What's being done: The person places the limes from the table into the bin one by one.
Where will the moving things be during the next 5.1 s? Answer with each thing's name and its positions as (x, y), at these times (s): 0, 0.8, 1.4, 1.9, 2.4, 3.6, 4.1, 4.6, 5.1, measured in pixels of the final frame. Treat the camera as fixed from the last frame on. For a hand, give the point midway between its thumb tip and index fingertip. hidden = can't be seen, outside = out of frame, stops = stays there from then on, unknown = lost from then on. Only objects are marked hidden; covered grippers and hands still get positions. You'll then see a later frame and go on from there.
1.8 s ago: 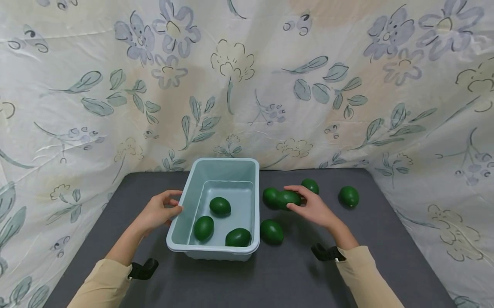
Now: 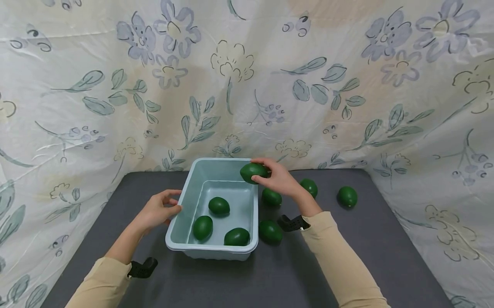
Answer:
green lime: (254, 173) (238, 176) (230, 178) (238, 209) stops
right hand: (253, 170) (236, 174) (229, 176) (232, 173) (242, 174) (269, 206) (270, 219) (268, 225) (267, 228)

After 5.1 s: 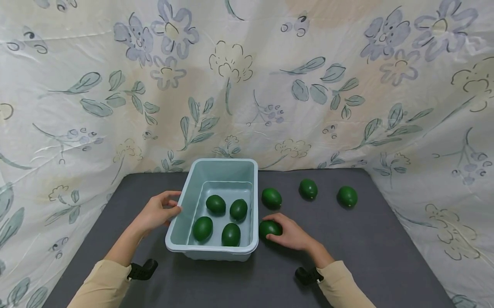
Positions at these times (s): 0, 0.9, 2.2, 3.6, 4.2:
green lime: (270, 230) (277, 215) (272, 188) (249, 175) (229, 177)
right hand: (267, 229) (274, 213) (269, 184) (246, 172) (226, 173)

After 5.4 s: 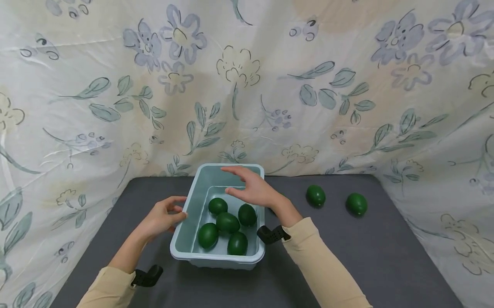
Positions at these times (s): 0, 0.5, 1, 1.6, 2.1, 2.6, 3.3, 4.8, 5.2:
green lime: (277, 206) (277, 206) (277, 206) (277, 206) (278, 203) (278, 202) (280, 200) (276, 174) (268, 169)
right hand: (225, 180) (252, 174) (271, 179) (280, 188) (279, 197) (278, 199) (281, 197) (276, 172) (268, 167)

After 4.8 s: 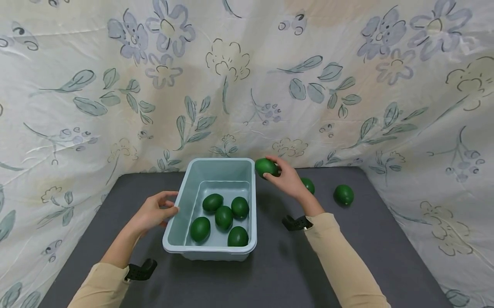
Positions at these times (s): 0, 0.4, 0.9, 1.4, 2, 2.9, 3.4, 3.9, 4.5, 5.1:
green lime: (266, 168) (259, 163) (248, 161) (239, 163) (229, 167) (224, 200) stops
right hand: (267, 166) (258, 161) (248, 159) (238, 160) (228, 164) (237, 160) (261, 155) (284, 163) (299, 174) (307, 181)

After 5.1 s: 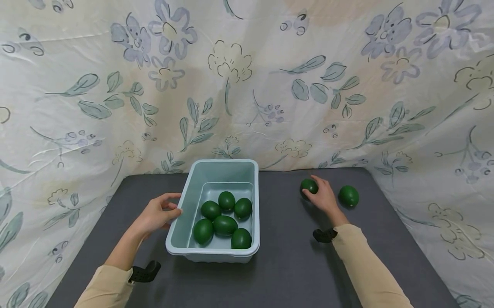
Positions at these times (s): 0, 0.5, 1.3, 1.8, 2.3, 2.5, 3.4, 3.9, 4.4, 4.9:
green lime: (309, 188) (309, 187) (307, 188) (303, 187) (297, 184) (294, 182) (270, 171) (254, 169) (239, 169) (227, 174)
right hand: (311, 183) (311, 184) (309, 185) (303, 185) (297, 181) (293, 180) (270, 170) (252, 166) (237, 168) (224, 173)

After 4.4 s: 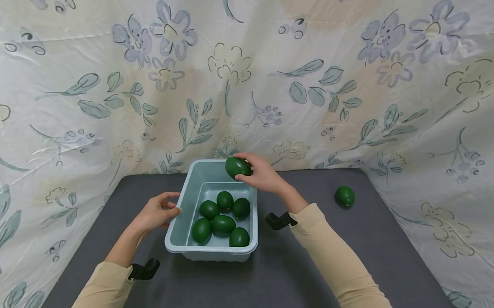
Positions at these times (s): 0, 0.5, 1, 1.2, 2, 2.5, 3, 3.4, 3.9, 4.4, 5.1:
green lime: (239, 169) (226, 173) (223, 207) stops
right hand: (236, 167) (223, 172) (221, 174) (223, 174) (262, 168) (296, 167) (327, 168) (342, 173) (350, 183) (349, 188) (348, 191)

